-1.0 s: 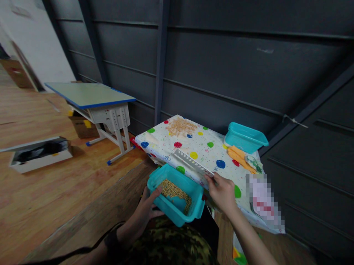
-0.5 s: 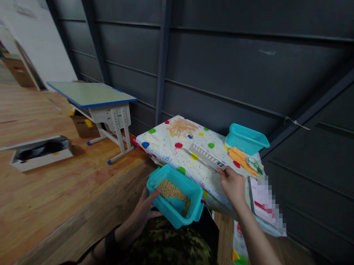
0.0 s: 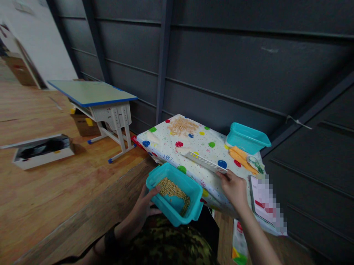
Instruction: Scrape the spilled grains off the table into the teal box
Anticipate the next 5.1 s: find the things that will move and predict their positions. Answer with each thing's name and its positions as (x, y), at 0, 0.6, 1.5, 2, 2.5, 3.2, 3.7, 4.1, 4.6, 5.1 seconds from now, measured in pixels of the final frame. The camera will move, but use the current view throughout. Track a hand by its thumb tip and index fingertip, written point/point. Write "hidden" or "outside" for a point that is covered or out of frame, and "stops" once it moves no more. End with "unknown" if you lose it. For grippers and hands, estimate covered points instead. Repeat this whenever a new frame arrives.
teal plastic box with soybeans: (174, 194) (174, 195) (175, 195) (174, 196) (173, 194) (172, 194) (172, 194) (172, 193) (172, 193) (168, 189)
white slotted plastic scraper: (204, 163) (206, 168) (203, 167) (200, 147) (197, 147) (188, 145) (185, 144) (183, 145) (183, 145) (180, 146)
right hand: (220, 171)/(218, 175) (220, 176)/(217, 180) (217, 178)/(220, 189) (211, 159)/(213, 165) (208, 157)/(209, 163) (199, 155)/(200, 161) (196, 156)/(197, 162) (194, 157)/(196, 163) (194, 156)/(196, 163) (191, 157)/(193, 163)

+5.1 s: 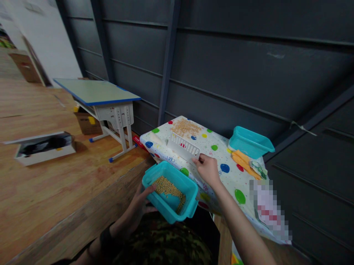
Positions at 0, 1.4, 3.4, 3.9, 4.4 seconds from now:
teal plastic box with soybeans: (170, 191) (171, 191) (282, 195) (247, 141) (219, 142)
white slotted plastic scraper: (184, 148) (182, 157) hidden (196, 150) (193, 153)
left hand: (157, 183)/(152, 177) (156, 183)/(152, 177) (239, 160)/(233, 157) (235, 123)/(236, 127) (218, 131)/(219, 129)
right hand: (194, 159)/(196, 166) (196, 169)/(197, 177) unknown

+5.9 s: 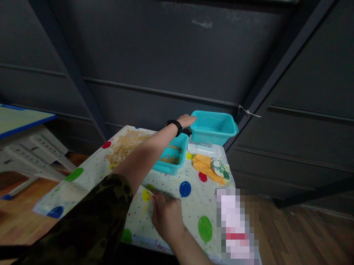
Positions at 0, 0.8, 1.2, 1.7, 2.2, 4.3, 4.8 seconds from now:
teal plastic box: (213, 127) hidden hidden outside hidden outside outside
white slotted plastic scraper: (148, 191) (144, 172) (141, 174) (132, 171) (124, 165) (126, 168) (131, 171)
left hand: (198, 116)/(196, 121) outside outside outside unknown
right hand: (155, 201)/(149, 194) (159, 187)/(159, 188) (156, 190)/(158, 189) (149, 182)/(150, 183) (143, 172)/(142, 173) (143, 175)/(143, 180) (148, 179)/(150, 184)

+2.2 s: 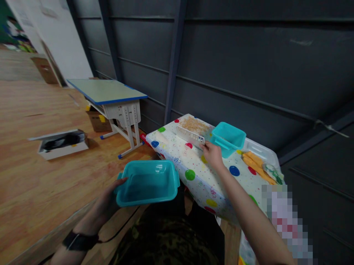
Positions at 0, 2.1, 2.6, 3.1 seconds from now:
teal plastic box: hidden (158, 183) (163, 177) (168, 177)
white slotted plastic scraper: (190, 136) (190, 139) (195, 141) (191, 146)
right hand: (202, 145)/(199, 147) (201, 148)/(199, 151) (206, 151)/(205, 156) (205, 154)/(203, 160)

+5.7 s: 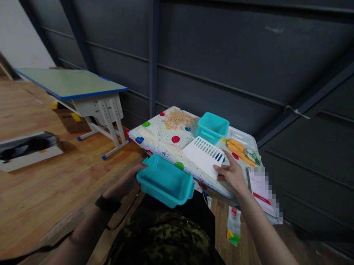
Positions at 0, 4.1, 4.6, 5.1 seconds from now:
white slotted plastic scraper: (204, 156) (189, 155) (186, 152) (193, 142)
left hand: (150, 168)/(146, 172) (145, 163)/(148, 165) (146, 163)/(147, 164) (142, 160)/(145, 163)
right hand: (212, 165)/(221, 152) (198, 163)/(208, 147) (196, 160)/(205, 144) (197, 150)/(210, 137)

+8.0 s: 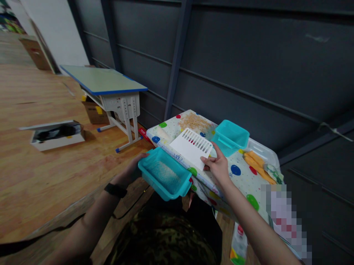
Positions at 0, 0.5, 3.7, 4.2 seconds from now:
teal plastic box: (165, 173) (165, 173) hidden (150, 157)
white slotted plastic scraper: (191, 148) (189, 153) (185, 131) (178, 132)
right hand: (200, 156)/(211, 143) (200, 160)/(210, 146) (189, 137)/(200, 128) (185, 139)/(193, 128)

